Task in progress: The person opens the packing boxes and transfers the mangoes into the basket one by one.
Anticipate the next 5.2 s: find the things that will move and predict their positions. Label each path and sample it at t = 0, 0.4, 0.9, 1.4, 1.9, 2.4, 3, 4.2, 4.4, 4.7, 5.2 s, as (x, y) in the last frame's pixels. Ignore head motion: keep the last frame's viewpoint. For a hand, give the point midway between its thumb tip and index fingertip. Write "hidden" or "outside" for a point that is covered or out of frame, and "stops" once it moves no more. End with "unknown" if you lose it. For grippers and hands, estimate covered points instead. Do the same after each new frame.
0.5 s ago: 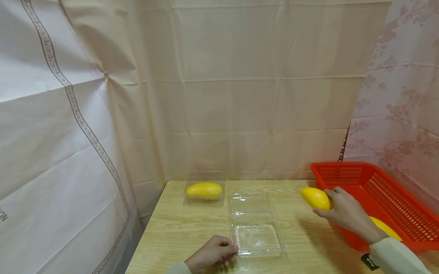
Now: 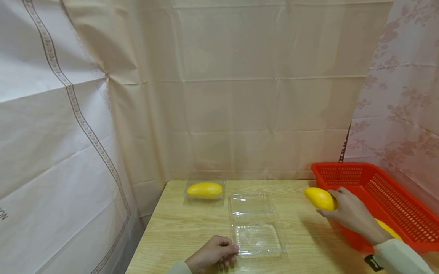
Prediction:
yellow mango: (321, 199) (325, 199) (328, 199) (332, 200) (337, 198) (344, 199) (351, 203) (359, 205) (360, 207) (362, 209) (366, 212)
right hand: (322, 203) (325, 203) (330, 204) (334, 203) (338, 202) (345, 202) (352, 205) (359, 211) (361, 212) (363, 216) (368, 221)

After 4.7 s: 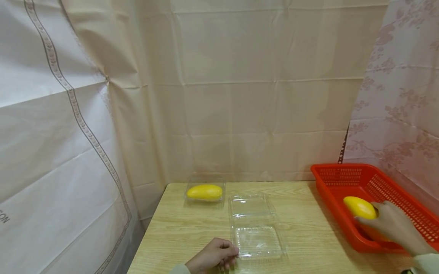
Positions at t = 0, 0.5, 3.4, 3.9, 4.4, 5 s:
yellow mango: (361, 209) (366, 213) (365, 228) stops
right hand: (363, 217) (368, 221) (366, 232) (363, 229) (354, 219) (343, 208)

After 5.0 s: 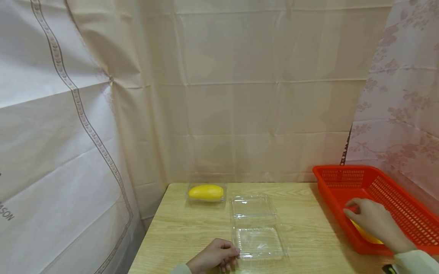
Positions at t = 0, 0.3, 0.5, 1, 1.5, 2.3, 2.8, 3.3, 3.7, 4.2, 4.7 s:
right hand: (345, 210) (339, 208) (336, 208) (328, 209) (321, 211) (311, 213) (306, 215) (300, 218) (296, 218) (292, 220) (286, 220)

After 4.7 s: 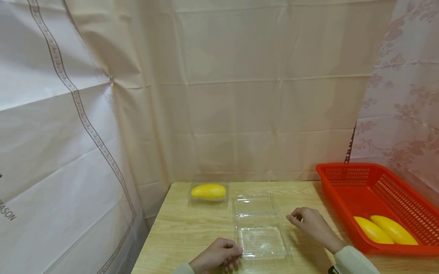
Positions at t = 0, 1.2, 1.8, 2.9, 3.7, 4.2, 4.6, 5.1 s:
right hand: (288, 219) (282, 217) (280, 216) (279, 211) (280, 212) (283, 214) stops

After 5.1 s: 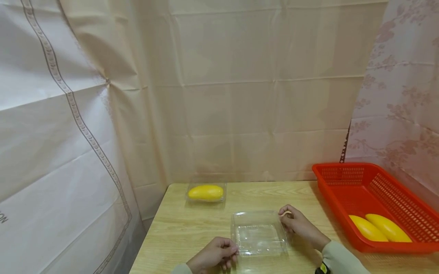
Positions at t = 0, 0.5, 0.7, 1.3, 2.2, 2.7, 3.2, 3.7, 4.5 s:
clear plastic clamshell box: (259, 233) (257, 231) (257, 232) (256, 231) (256, 225) (266, 216) (278, 207) (283, 204) (287, 205)
left hand: (238, 251) (235, 243) (236, 245) (234, 243) (237, 246) (249, 233) (261, 220) (268, 218) (275, 222)
right hand: (280, 216) (279, 216) (280, 217) (280, 214) (276, 215) (287, 204) (299, 201) (303, 197) (309, 198)

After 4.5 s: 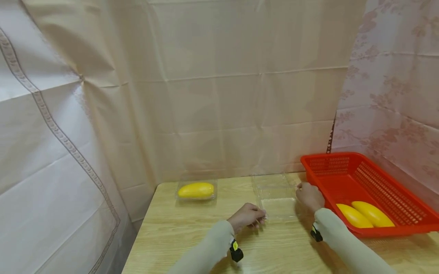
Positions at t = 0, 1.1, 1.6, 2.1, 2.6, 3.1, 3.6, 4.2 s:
left hand: (267, 215) (247, 218) (233, 229) (222, 240) (225, 248) (225, 248) (219, 241) (197, 222)
right hand: (299, 190) (292, 188) (278, 200) (268, 221) (267, 233) (266, 236) (256, 234) (241, 226)

